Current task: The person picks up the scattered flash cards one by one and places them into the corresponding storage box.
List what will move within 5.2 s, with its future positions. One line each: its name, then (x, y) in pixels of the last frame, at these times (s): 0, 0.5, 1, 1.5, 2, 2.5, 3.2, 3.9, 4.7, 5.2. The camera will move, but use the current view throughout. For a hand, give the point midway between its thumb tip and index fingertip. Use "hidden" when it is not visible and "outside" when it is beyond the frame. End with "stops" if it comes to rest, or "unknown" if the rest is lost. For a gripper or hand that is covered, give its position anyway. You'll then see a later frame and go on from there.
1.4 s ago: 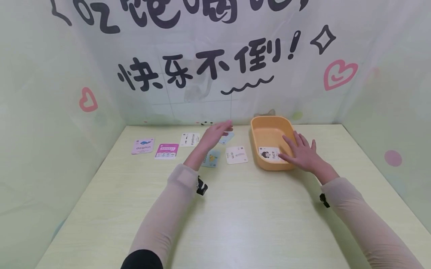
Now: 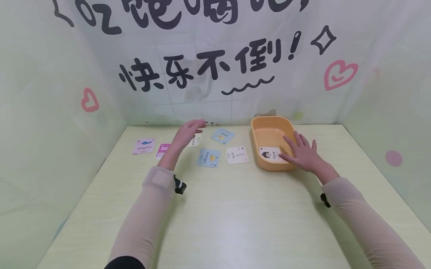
light pink dolphin flash card: (143, 146) (143, 146) (143, 146) (143, 146) (143, 146) (143, 146) (143, 146) (143, 146) (154, 140) (160, 139)
left hand: (199, 121) (186, 122) (174, 126) (166, 131) (163, 138) (158, 143) (155, 150) (157, 151) (154, 151) (150, 150)

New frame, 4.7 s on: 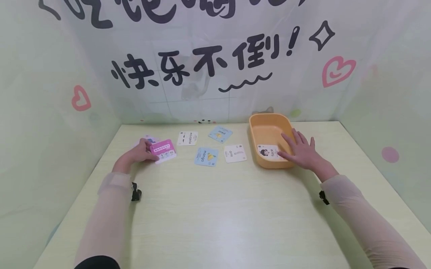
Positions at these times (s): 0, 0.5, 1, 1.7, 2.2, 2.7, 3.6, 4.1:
magenta and white flash card: (163, 151) (160, 151) (166, 147) (174, 139) (183, 136) (193, 135) (211, 134) (221, 135)
light pink dolphin flash card: (150, 140) (156, 139) (157, 142) (159, 146) stops
left hand: (150, 150) (146, 149) (149, 144) (157, 134) (165, 131) (176, 131) (195, 129) (204, 128)

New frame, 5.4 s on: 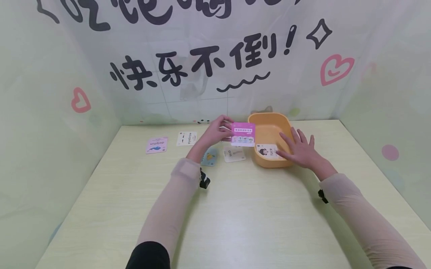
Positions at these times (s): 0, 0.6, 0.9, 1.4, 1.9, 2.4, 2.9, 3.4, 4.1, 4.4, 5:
magenta and white flash card: (243, 134) (251, 134) (254, 135) (261, 137) (266, 140) (265, 138) (267, 149) stops
left hand: (228, 128) (235, 128) (239, 129) (246, 131) (251, 133) (250, 133) (249, 136) (237, 134) (212, 131) (199, 132) (166, 134)

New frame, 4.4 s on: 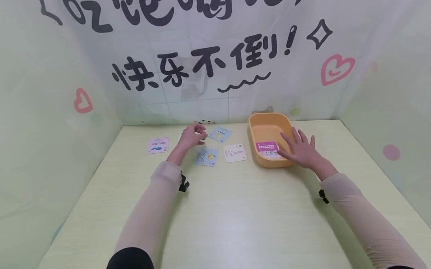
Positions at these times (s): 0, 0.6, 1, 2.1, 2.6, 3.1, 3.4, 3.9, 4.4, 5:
light pink dolphin flash card: (158, 146) (158, 146) (158, 146) (159, 146) (162, 147) (161, 147) (163, 146) (171, 138) (184, 132) (196, 130)
left hand: (200, 132) (168, 134) (155, 137) (147, 148) (150, 149) (151, 148) (152, 147) (160, 140) (172, 134) (184, 133)

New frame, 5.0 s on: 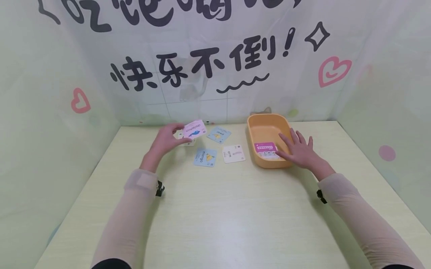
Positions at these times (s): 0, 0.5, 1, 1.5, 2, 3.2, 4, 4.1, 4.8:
light pink dolphin flash card: (195, 130) (205, 130) (214, 130) (219, 130) (227, 130) (251, 133) (265, 137) (266, 138) (274, 142)
left hand: (182, 133) (193, 133) (201, 133) (207, 132) (214, 132) (238, 135) (251, 138) (253, 139) (259, 141)

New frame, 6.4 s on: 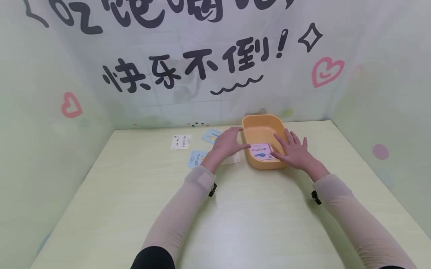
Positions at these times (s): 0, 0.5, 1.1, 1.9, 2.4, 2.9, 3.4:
left hand: (240, 137) (225, 137) (209, 139) (194, 152) (188, 156) (188, 159) (190, 159)

